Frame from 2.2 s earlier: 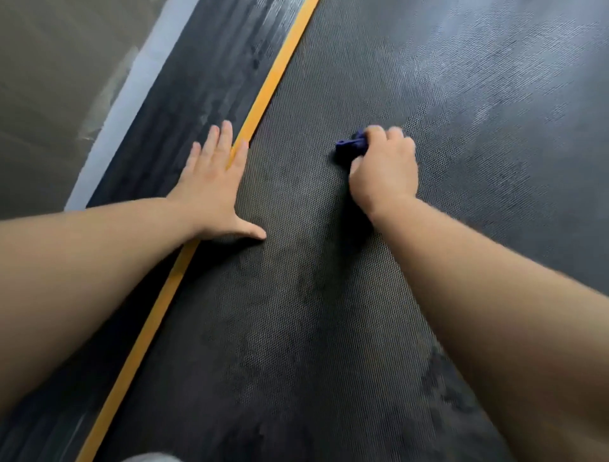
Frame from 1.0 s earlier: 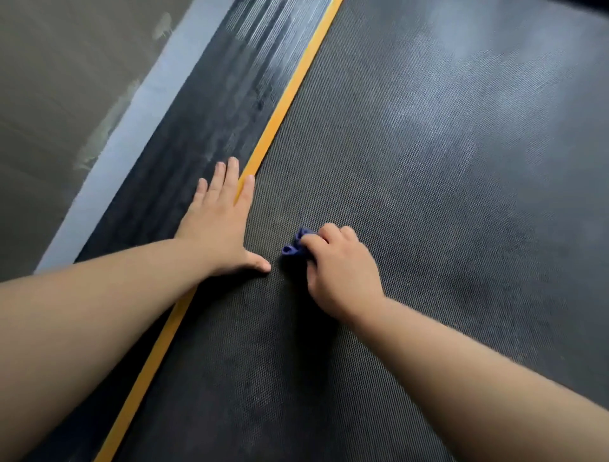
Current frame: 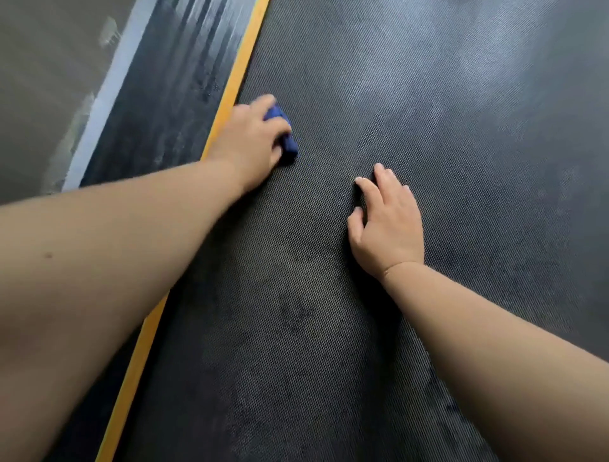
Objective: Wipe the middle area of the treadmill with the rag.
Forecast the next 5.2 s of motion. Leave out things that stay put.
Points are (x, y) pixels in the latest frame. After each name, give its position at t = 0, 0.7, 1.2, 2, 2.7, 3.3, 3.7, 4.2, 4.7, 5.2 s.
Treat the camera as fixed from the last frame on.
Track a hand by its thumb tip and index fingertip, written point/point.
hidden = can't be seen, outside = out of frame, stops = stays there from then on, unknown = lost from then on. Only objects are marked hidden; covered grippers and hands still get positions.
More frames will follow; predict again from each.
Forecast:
dark blue rag: (282, 136) (310, 184) (326, 161) (289, 241) (261, 170) (265, 138) (257, 179) (246, 211) (239, 148) (215, 188)
left hand: (279, 145)/(281, 132) (311, 209)/(305, 207) (322, 192)/(331, 193) (279, 265)/(296, 259) (253, 170)/(262, 160) (249, 146)/(254, 137) (238, 180)/(249, 179) (222, 236)/(226, 197) (175, 308)/(131, 265) (176, 327)/(118, 285)
right hand: (356, 209)/(361, 182) (358, 207)/(362, 179) (357, 209)/(361, 181) (358, 209)/(362, 180) (336, 217)/(346, 183) (334, 216)/(346, 184) (335, 218)/(345, 185) (265, 220)/(271, 183) (255, 167)/(244, 148) (194, 214)/(204, 157)

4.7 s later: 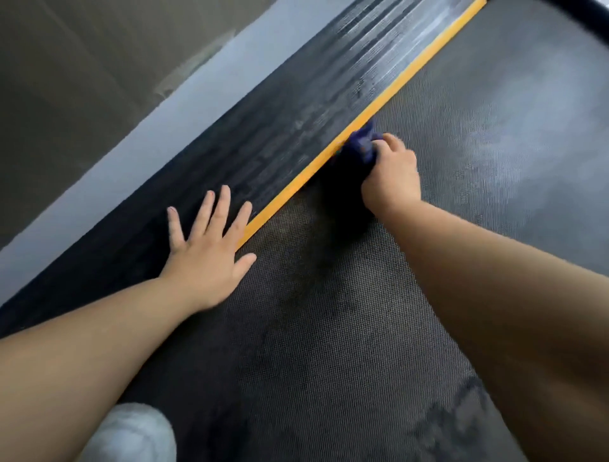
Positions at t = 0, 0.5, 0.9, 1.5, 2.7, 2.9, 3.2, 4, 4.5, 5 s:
dark blue rag: (361, 148) (334, 171) (315, 182) (322, 175) (255, 259) (309, 207) (259, 262) (314, 212) (339, 214) (317, 218)
left hand: (254, 247)/(242, 196) (248, 262)/(225, 205) (247, 262)/(227, 205) (218, 243)/(224, 206) (215, 248)/(223, 208) (216, 249)/(225, 210) (216, 249)/(226, 210) (217, 249)/(226, 211) (219, 251)/(225, 213) (215, 250)/(229, 216)
right hand: (369, 171)/(366, 150) (312, 183)/(342, 143) (311, 199)/(314, 180) (316, 186)/(332, 168) (269, 282)/(263, 263) (324, 222)/(319, 205) (270, 284)/(267, 266) (336, 228)/(319, 190) (353, 230)/(339, 213) (328, 236)/(315, 218)

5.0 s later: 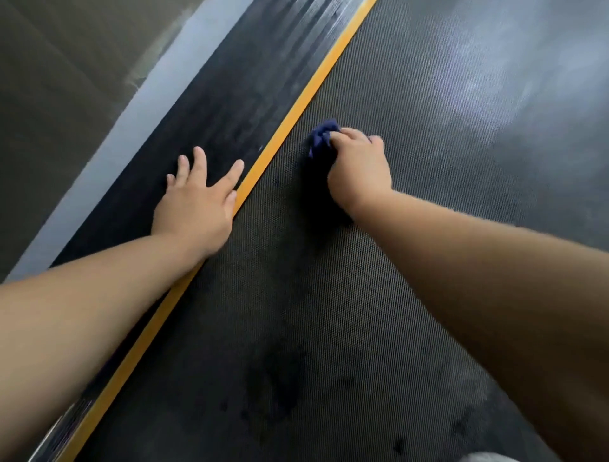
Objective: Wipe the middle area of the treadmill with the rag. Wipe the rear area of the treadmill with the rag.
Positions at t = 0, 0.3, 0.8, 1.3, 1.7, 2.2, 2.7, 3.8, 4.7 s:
dark blue rag: (323, 142) (252, 209) (321, 220) (336, 231) (344, 235) (353, 227) (380, 230) (506, 272) (596, 280)
left hand: (233, 188)/(237, 154) (232, 189)/(237, 155) (279, 200)/(292, 160) (326, 246)/(322, 193) (326, 249)/(326, 193) (341, 235)/(345, 164) (333, 261)/(357, 176) (477, 237)/(475, 249) (572, 184)/(580, 174)
right hand: (337, 156)/(321, 145) (263, 219)/(250, 205) (348, 234)/(334, 222) (353, 249)/(344, 234) (362, 256)/(353, 241) (368, 256)/(360, 233) (384, 256)/(379, 237) (538, 228)/(517, 232) outside

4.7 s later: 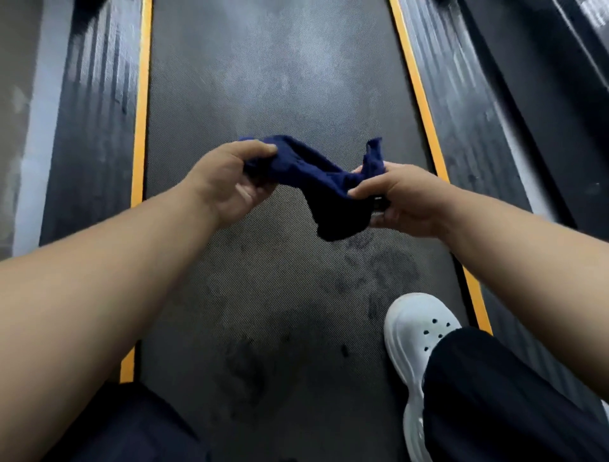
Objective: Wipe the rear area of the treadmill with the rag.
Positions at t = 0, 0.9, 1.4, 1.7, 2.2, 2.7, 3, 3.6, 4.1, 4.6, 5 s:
dark blue rag: (324, 186) (347, 167) (338, 145) (338, 186) (310, 163) (331, 148) (309, 183) (348, 181) (325, 189) (326, 195) (306, 156)
left hand: (273, 149)/(277, 141) (298, 229)/(296, 196) (317, 175)/(325, 180) (261, 186)/(282, 164) (235, 166)/(239, 151) (238, 148)/(241, 144) (314, 138)/(311, 131) (320, 183)/(319, 170) (322, 169)/(326, 156) (252, 259)/(233, 201) (250, 260)/(236, 201)
right hand: (348, 188)/(341, 181) (354, 126)/(341, 113) (379, 99)/(380, 78) (403, 139)/(388, 120) (390, 142)/(386, 137) (392, 94)/(393, 114) (318, 166)/(305, 142) (355, 151)/(343, 138) (326, 196)/(321, 159) (302, 214)/(308, 194) (299, 167)/(300, 150)

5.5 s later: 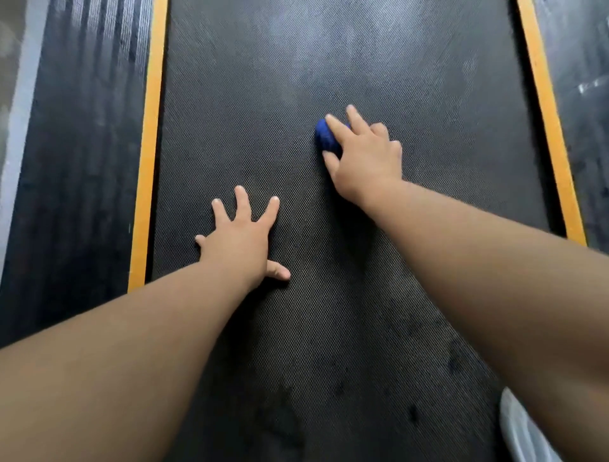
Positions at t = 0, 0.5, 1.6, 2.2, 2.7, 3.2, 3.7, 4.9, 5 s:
dark blue rag: (328, 136) (360, 150) (352, 216) (404, 163) (401, 162) (410, 165) (415, 185) (411, 219) (428, 181)
left hand: (292, 277)/(277, 195) (292, 278)/(276, 195) (293, 276)/(278, 193) (342, 279)/(322, 188) (347, 278)/(332, 184) stops
right hand: (325, 149)/(328, 112) (359, 151)/(355, 142) (356, 227)/(350, 215) (408, 165)/(402, 156) (406, 162)/(400, 154) (410, 171)/(408, 160) (413, 193)/(411, 184) (413, 224)/(412, 212) (430, 183)/(428, 172)

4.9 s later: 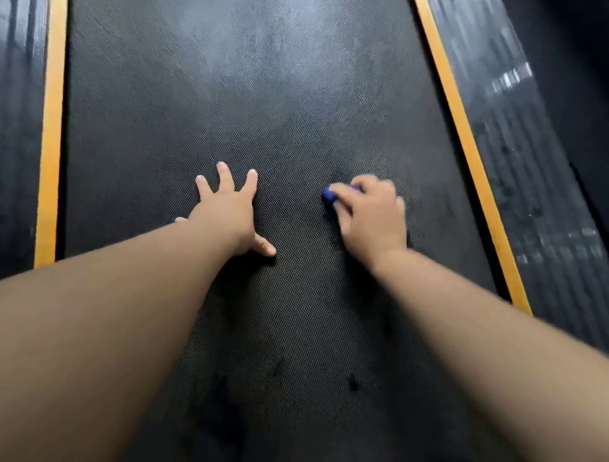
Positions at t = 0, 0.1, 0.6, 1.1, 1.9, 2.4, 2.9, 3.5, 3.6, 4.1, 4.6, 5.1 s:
dark blue rag: (333, 194) (347, 157) (342, 164) (350, 146) (371, 144) (366, 209) (389, 215) (388, 198) (384, 173) (395, 193) (434, 224) (416, 191)
left hand: (278, 259)/(256, 168) (276, 259)/(255, 169) (279, 255)/(251, 166) (322, 247)/(303, 159) (321, 247)/(304, 163) (317, 246)/(299, 171) (359, 246)/(335, 169) (357, 247)/(335, 169) (358, 248)/(336, 169) (357, 248)/(337, 167) (417, 244)/(402, 212) (421, 208)/(396, 193)
right hand: (335, 198)/(334, 188) (347, 158)/(346, 149) (344, 164)/(339, 157) (349, 153)/(346, 149) (382, 169)/(365, 140) (381, 228)/(364, 205) (400, 234)/(383, 216) (396, 217)/(389, 190) (396, 192)/(386, 168) (402, 214)/(383, 177) (469, 193)/(476, 152) (471, 190)/(472, 152)

